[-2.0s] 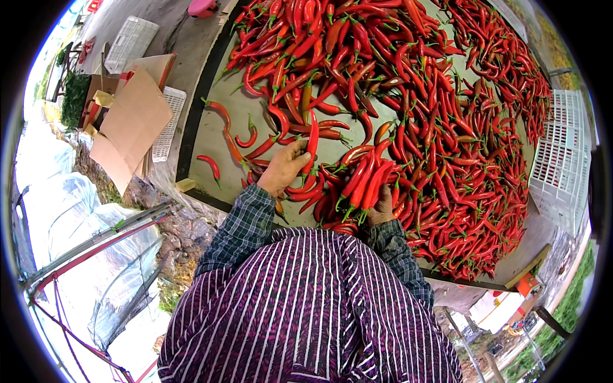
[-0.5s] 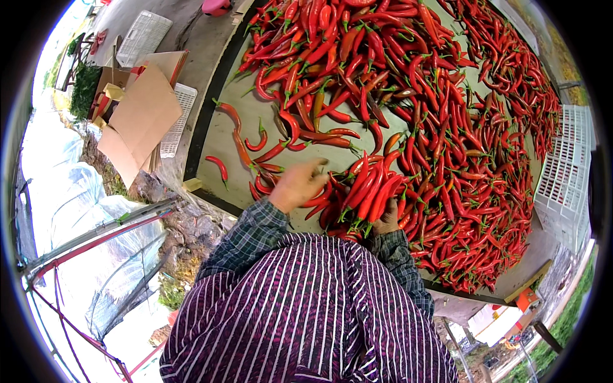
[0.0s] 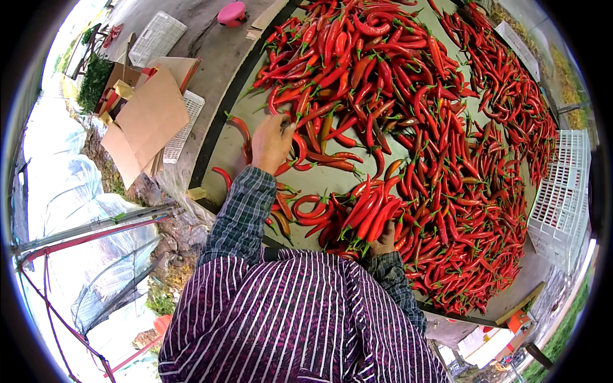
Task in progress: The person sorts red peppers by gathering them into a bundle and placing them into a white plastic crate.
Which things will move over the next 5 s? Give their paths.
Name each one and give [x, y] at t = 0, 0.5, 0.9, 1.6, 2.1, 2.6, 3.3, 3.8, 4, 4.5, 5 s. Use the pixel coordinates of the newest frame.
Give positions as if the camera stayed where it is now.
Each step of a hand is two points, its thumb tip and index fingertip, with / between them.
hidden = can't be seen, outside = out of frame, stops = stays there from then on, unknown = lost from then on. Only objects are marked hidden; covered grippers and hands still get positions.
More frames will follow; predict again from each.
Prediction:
dark red pepper: [314, 114] [318, 139] [308, 147] [307, 137] [300, 156] [287, 165] [353, 201] [349, 203] [350, 206] [351, 209] hidden
left hand: [294, 128]/[288, 119] [312, 169]/[316, 155] [298, 170]/[303, 157] [302, 146]/[301, 142] [300, 154]/[305, 146] [287, 150]/[295, 156] [353, 202]/[351, 190] [347, 206]/[347, 191] [348, 208]/[350, 190] [339, 202]/[340, 191] [300, 162]/[297, 162]

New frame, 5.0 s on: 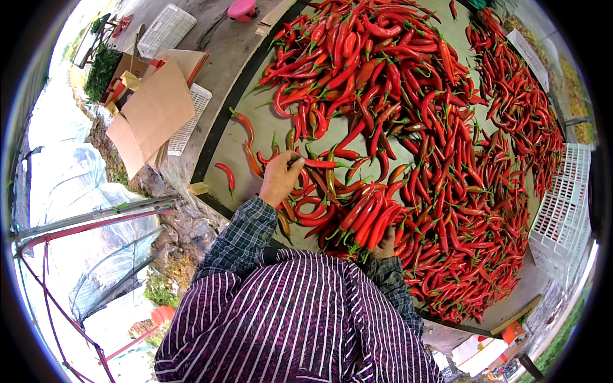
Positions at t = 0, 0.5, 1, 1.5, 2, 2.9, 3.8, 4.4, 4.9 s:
long curved red pepper: hidden hidden hidden hidden hidden [308, 104] [272, 114] [262, 122] [262, 122]
left hand: [302, 162]/[299, 162] [312, 169]/[310, 167] [323, 111]/[320, 105] [333, 92]/[324, 79] [336, 94]/[331, 82] [300, 127]/[305, 120] [273, 137]/[278, 126] [310, 125]/[308, 121] [357, 138]/[349, 126]

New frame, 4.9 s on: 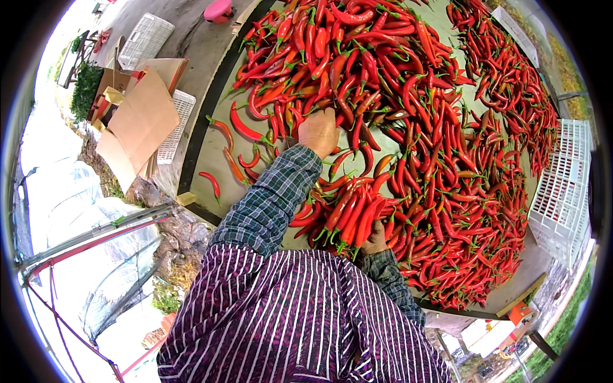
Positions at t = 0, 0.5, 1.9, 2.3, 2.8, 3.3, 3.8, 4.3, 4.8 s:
red pepper: [338, 122] [298, 143] [344, 207] [345, 202] [341, 200] hidden hidden hidden hidden
left hand: [338, 131]/[329, 120] [297, 143]/[301, 137] [334, 223]/[334, 202] [340, 222]/[331, 191] [354, 225]/[339, 187] [334, 200]/[328, 180] [319, 101]/[302, 77] [322, 166]/[317, 144] [295, 176]/[287, 168]
right hand: [375, 223]/[361, 210] [375, 221]/[365, 209] [373, 220]/[357, 205] [374, 222]/[356, 209] [372, 220]/[353, 207] [376, 219]/[364, 207] [369, 227]/[365, 209] [362, 235]/[368, 212] [372, 228]/[369, 208]

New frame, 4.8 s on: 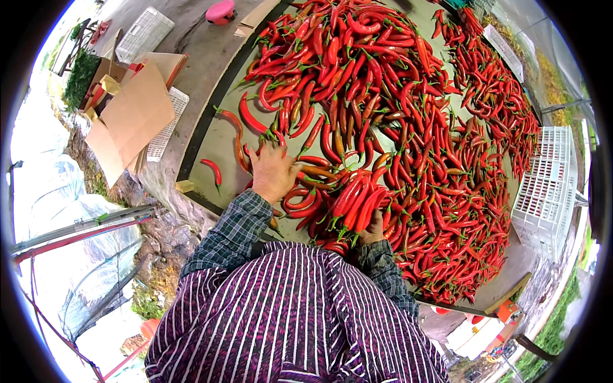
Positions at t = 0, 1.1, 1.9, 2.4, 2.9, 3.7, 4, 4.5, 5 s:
slender red pepper: [312, 134] [314, 133] [344, 180] hidden hidden hidden hidden hidden hidden
red pepper: hidden hidden hidden hidden hidden [327, 87] [326, 113] [309, 125] [355, 189]
left hand: [298, 166]/[291, 159] [304, 151]/[308, 147] [328, 209]/[329, 194] [358, 221]/[362, 197] [337, 185]/[330, 168] [317, 105]/[311, 100] [317, 125]/[309, 118] [298, 141]/[297, 148] [336, 213]/[335, 204]
right hand: [368, 221]/[364, 203] [374, 215]/[364, 205] [371, 211]/[363, 201] [373, 212]/[356, 201] [359, 220]/[356, 205] [368, 219]/[362, 206] [354, 225]/[359, 208] [361, 224]/[360, 207] [374, 212]/[358, 197]

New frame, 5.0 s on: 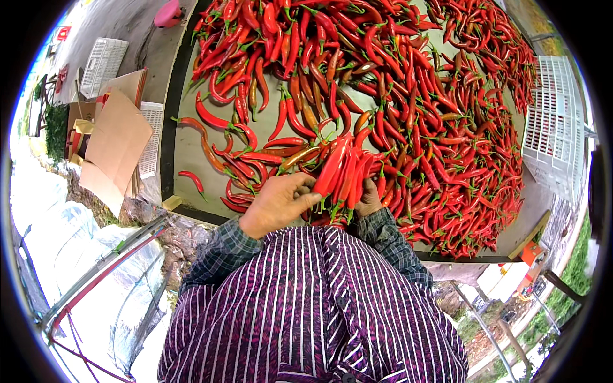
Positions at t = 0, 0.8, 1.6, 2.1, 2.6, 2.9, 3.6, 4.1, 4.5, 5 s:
large red pepper: hidden hidden hidden [230, 90] [230, 90] [225, 89] [223, 97] [313, 152] [340, 167] [338, 169]
left hand: [317, 197]/[315, 186] [329, 199]/[317, 196] [236, 82]/[217, 73] [240, 141]/[244, 129] [220, 114]/[220, 111] [241, 93]/[234, 105] [230, 112]/[235, 107] [307, 174]/[308, 152] [335, 196]/[327, 164] [350, 201]/[318, 151]
right hand: [367, 179]/[347, 165] [347, 198]/[348, 174] [354, 190]/[352, 176] [371, 183]/[357, 171] [370, 183]/[356, 171] [371, 183]/[356, 170] [367, 187]/[354, 174] [367, 184]/[350, 168] [365, 180]/[344, 166] [362, 181]/[344, 171]

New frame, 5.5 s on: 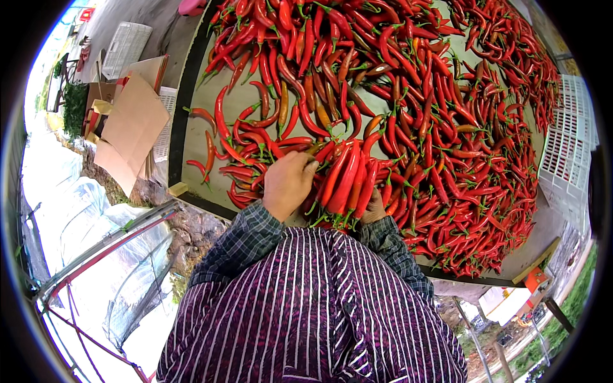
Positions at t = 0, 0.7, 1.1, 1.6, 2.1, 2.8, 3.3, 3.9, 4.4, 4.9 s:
bundle of red peppers: [349, 180] [345, 182] [347, 176] [328, 211] [316, 249] [302, 208] [398, 234] [417, 245] [432, 249] [426, 281]
red pepper: hidden [318, 166] [335, 164] hidden hidden hidden hidden hidden hidden hidden
left hand: [315, 167]/[310, 160] [316, 176]/[311, 165] [337, 183]/[325, 152] [337, 250]/[319, 174] [306, 230]/[313, 192] [316, 246]/[310, 201] [380, 272]/[398, 225] [406, 279]/[413, 235] [417, 282]/[431, 237] [405, 303]/[430, 270]
right hand: [372, 187]/[357, 174] [369, 186]/[352, 172] [363, 187]/[345, 170] [324, 256]/[340, 184] [312, 294]/[336, 226] [310, 255]/[338, 191] [395, 256]/[410, 216] [420, 269]/[427, 225] [435, 282]/[446, 237] [417, 306]/[439, 274]

